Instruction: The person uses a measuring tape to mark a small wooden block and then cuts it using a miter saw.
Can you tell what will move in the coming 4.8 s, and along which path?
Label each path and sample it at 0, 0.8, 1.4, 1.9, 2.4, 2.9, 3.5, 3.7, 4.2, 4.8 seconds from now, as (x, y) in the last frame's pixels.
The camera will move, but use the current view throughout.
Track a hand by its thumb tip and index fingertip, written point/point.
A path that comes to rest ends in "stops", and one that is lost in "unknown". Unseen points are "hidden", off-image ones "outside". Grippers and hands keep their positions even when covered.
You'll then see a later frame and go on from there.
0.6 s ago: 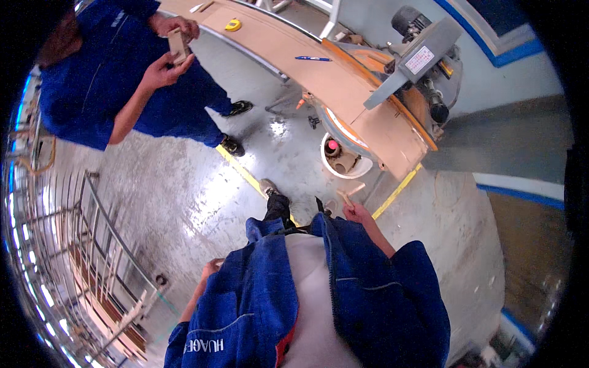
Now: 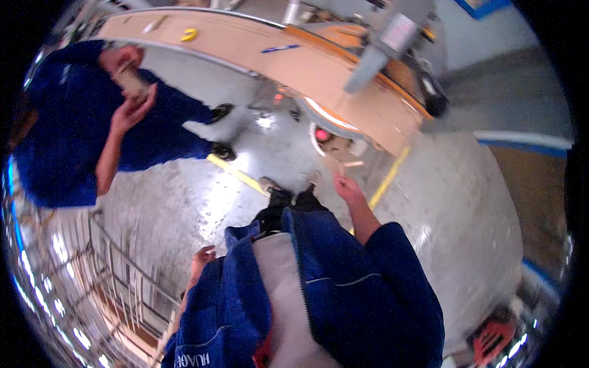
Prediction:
L-shaped wooden block: (132, 82) (132, 82) (132, 82) (127, 81) (140, 103) (161, 144) (159, 152) (161, 152) (186, 147) (181, 122)
left hand: (212, 253)/(212, 246) (201, 209)/(202, 203) (125, 100)/(114, 97) (134, 93)/(129, 96) (161, 115)/(146, 124) (128, 156)/(142, 130) (138, 145)/(151, 123) (135, 138)/(156, 121) (159, 129)/(179, 119) (180, 118)/(197, 112)
right hand: (338, 174)/(335, 172) (335, 192)/(334, 196) (328, 211)/(327, 213) (330, 215)/(329, 215) (223, 147)/(231, 113) (189, 153)/(176, 121) (186, 165)/(169, 132) (182, 170)/(170, 135) (194, 171)/(192, 133) (183, 110)/(171, 120)

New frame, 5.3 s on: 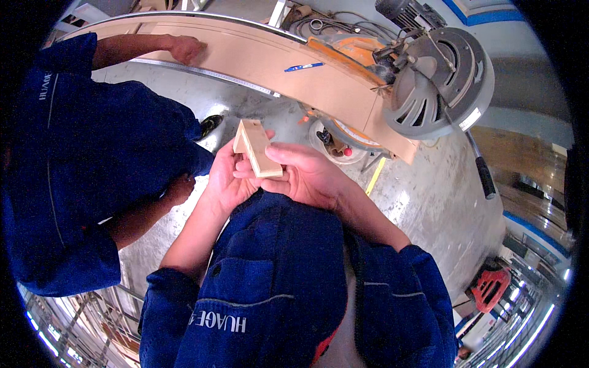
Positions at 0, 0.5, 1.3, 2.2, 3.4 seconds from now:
L-shaped wooden block: (257, 149) (251, 133) (260, 138) (276, 142) (274, 123)
left hand: (242, 135)/(269, 132) (248, 107)/(258, 90) (257, 114)/(271, 98) (240, 101)/(242, 100) (214, 92)/(223, 94)
right hand: (270, 146)/(250, 148) (263, 157)/(250, 144) (269, 166)/(252, 147) (282, 154)/(274, 145) (275, 140)/(271, 131)

